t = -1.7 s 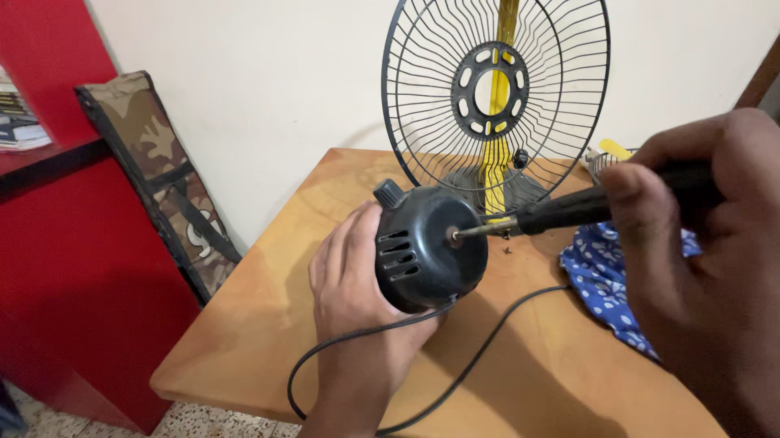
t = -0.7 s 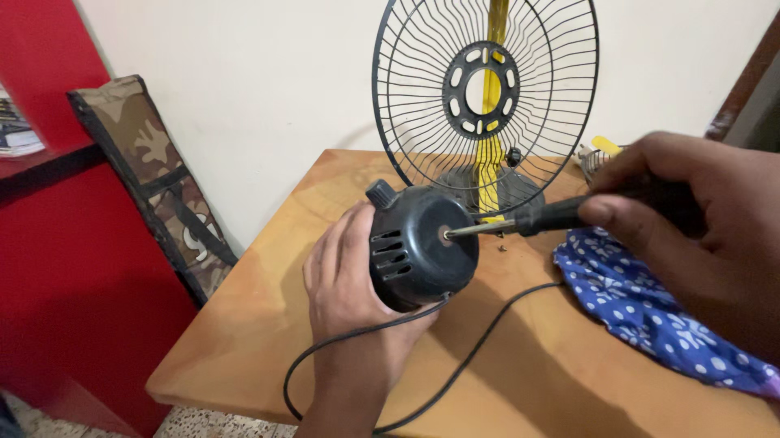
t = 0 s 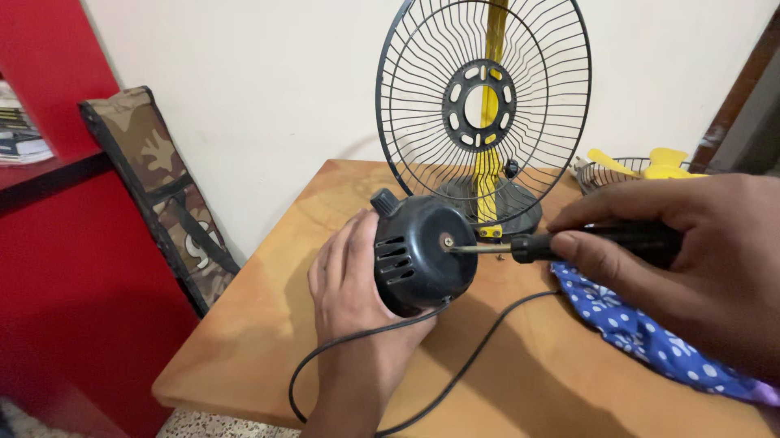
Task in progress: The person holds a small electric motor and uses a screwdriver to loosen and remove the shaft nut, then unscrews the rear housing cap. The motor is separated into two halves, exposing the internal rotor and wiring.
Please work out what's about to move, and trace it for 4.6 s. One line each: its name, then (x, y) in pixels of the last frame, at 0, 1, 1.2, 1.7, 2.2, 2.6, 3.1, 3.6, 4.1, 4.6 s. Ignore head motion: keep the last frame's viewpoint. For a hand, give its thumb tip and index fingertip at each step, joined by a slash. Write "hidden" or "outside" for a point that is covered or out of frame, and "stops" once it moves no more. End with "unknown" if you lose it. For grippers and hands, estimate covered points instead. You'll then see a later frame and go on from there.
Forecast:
black-handled screwdriver: (563, 246) (557, 230) (552, 221) (561, 223) (562, 217) (559, 228) (552, 238) (552, 235) (554, 243) (569, 208)
right hand: (558, 242)/(572, 225) (570, 205)/(596, 227) (552, 223)/(569, 220) (547, 243)/(541, 196) (563, 242)/(561, 206) (575, 247)/(584, 221) (568, 248)/(577, 224) (568, 249)/(568, 222) (574, 257)/(572, 223) (588, 204)/(596, 152)

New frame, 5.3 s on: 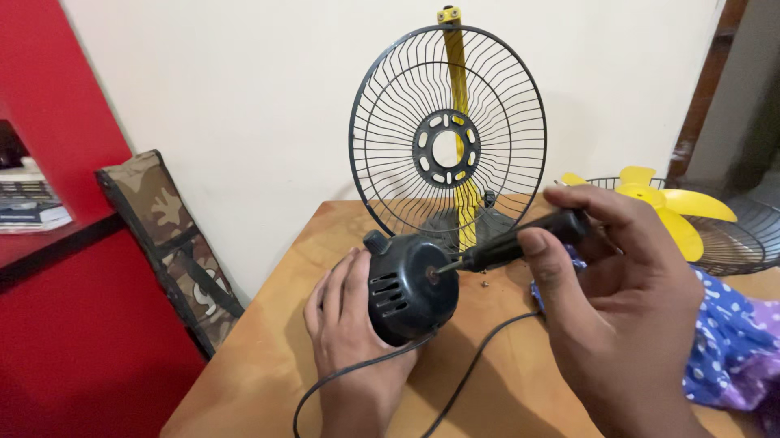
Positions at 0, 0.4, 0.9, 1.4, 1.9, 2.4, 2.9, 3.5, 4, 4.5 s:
black-handled screwdriver: (512, 246) (522, 242) (519, 233) (518, 238) (525, 237) (521, 238) (520, 238) (521, 246) (516, 239) (514, 236)
right hand: (531, 236)/(555, 189) (525, 230)/(546, 169) (532, 230)/(560, 169) (531, 231)/(571, 159) (557, 232)/(582, 161) (550, 228)/(570, 169) (535, 230)/(559, 169) (537, 252)/(556, 171) (547, 226)/(556, 170) (547, 219)/(559, 163)

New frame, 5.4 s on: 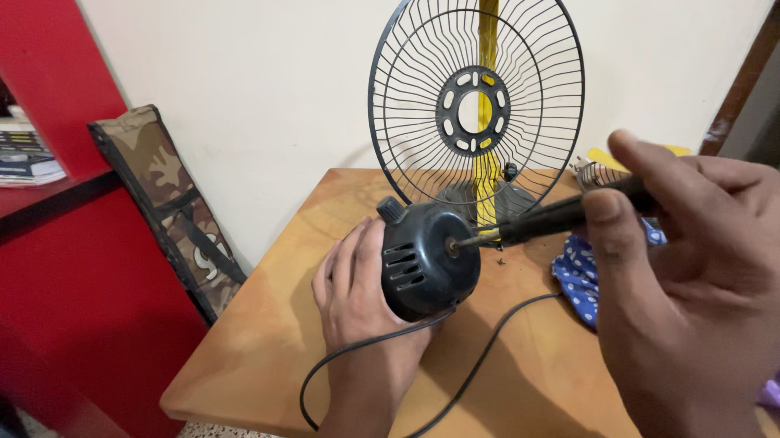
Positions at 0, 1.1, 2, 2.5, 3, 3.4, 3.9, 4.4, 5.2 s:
black-handled screwdriver: (561, 215) (565, 207) (540, 240) (494, 257) (506, 248) (532, 235) (615, 277) (550, 245) hidden
small housing screw: (452, 246) (455, 246) (456, 246) (456, 246) (455, 242) (470, 230) (523, 235) (521, 265) hidden
left hand: (445, 297)/(378, 218) (440, 299)/(377, 217) (437, 295)/(380, 214) (437, 295)/(378, 218) (438, 306)/(377, 218) (443, 299)/(379, 218) (449, 296)/(377, 217) (447, 292)/(376, 219) (422, 305)/(389, 223)
right hand: (599, 201)/(625, 146) (570, 222)/(644, 123) (486, 229)/(486, 220) (459, 260)/(468, 243) (465, 253)/(465, 227) (487, 236)/(492, 223) (539, 230)/(549, 228) (527, 262)/(539, 258) (406, 320)/(465, 215)

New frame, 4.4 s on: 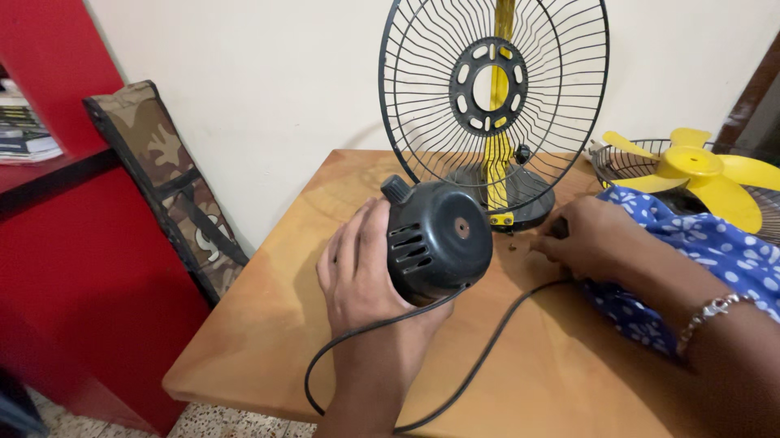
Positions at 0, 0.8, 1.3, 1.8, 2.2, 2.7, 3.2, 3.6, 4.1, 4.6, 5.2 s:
black plastic motor housing: (433, 241) (445, 244) (450, 246) (464, 249) (468, 250) (536, 245) (553, 209) (545, 237) (531, 223) (578, 204) (561, 239)
brass-coloured metal motor: hidden hidden (369, 246) (381, 245) (381, 255) (401, 246) (387, 239) (357, 223) (337, 193) (353, 139) (355, 158)
left hand: (458, 275)/(385, 198) (431, 288)/(398, 202) (463, 343)/(354, 273) (351, 259)/(329, 246) (403, 307)/(405, 192) (410, 294)/(389, 203) (416, 284)/(358, 196) (400, 253)/(316, 191) (375, 212)/(289, 173) (368, 192)/(302, 130) (388, 199)/(309, 134)
right hand: (537, 246)/(549, 242) (416, 304)/(477, 195) (455, 290)/(496, 229) (478, 274)/(505, 232) (492, 272)/(502, 228) (592, 246)/(555, 226) (651, 220)/(554, 217) (580, 334)/(553, 263) (551, 333)/(562, 221) (540, 323)/(539, 264) (532, 331)/(537, 273)

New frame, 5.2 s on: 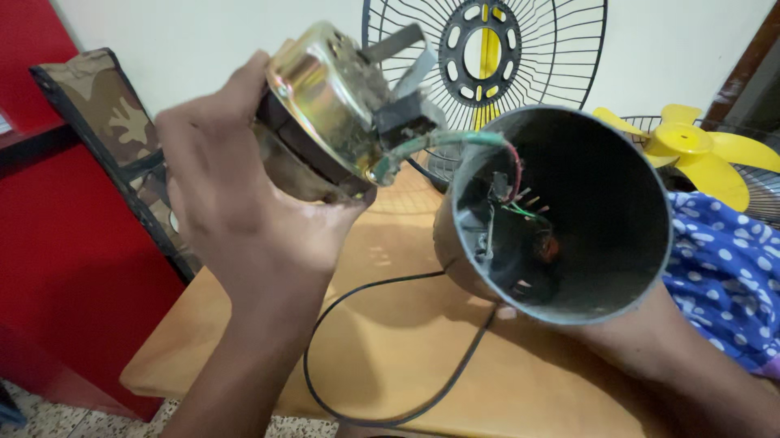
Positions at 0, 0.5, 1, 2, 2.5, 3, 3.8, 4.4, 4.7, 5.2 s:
black plastic motor housing: (556, 215) (548, 209) (546, 212) (538, 220) (533, 218) (537, 216) (532, 219) (543, 227) (559, 222) (580, 208)
brass-coloured metal motor: (323, 118) (326, 161) (328, 180) (320, 190) (317, 189) (317, 191) (317, 192) (315, 191) (325, 167) (343, 105)
left hand: (366, 169)/(261, 83) (379, 198)/(265, 134) (385, 211)/(273, 174) (393, 221)/(258, 183) (371, 230)/(253, 178) (384, 226)/(253, 180) (376, 228)/(256, 179) (394, 227)/(252, 182) (388, 204)/(259, 137) (370, 189)/(270, 106)
right hand: (524, 314)/(529, 252) (511, 312)/(521, 253) (507, 324)/(507, 268) (501, 334)/(507, 272) (507, 335)/(516, 286) (504, 332)/(510, 279) (501, 334)/(508, 280) (508, 335)/(517, 279) (515, 344)/(512, 290) (529, 337)/(533, 305)

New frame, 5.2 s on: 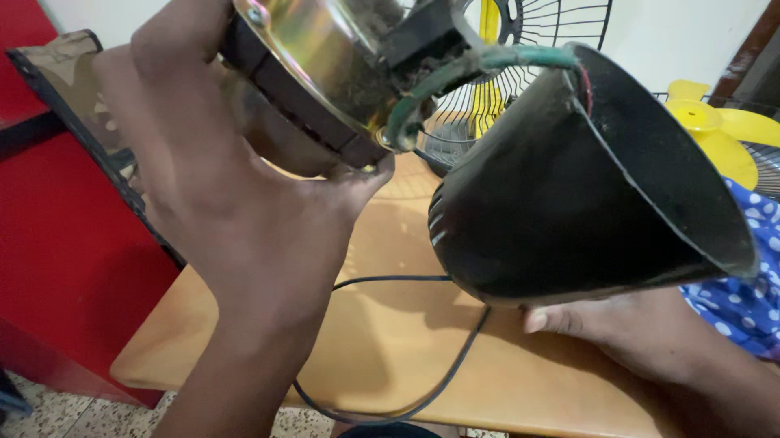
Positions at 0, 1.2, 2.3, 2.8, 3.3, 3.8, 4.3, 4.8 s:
black plastic motor housing: (587, 189) (544, 239) (532, 209) (531, 209) (531, 209) (529, 207) (530, 216) (533, 221)
brass-coloured metal motor: (329, 73) (340, 166) (339, 171) (339, 174) (339, 174) (336, 177) (335, 177) (348, 183)
left hand: (363, 170)/(243, 72) (385, 220)/(278, 121) (402, 211)/(279, 149) (410, 208)/(278, 147) (406, 211)/(276, 148) (398, 213)/(273, 140) (387, 227)/(273, 140) (394, 225)/(289, 145)
right hand: (532, 324)/(536, 290) (480, 303)/(485, 188) (487, 318)/(473, 237) (485, 317)/(470, 230) (488, 320)/(474, 239) (496, 319)/(492, 259) (486, 316)/(496, 176) (478, 295)/(465, 185)

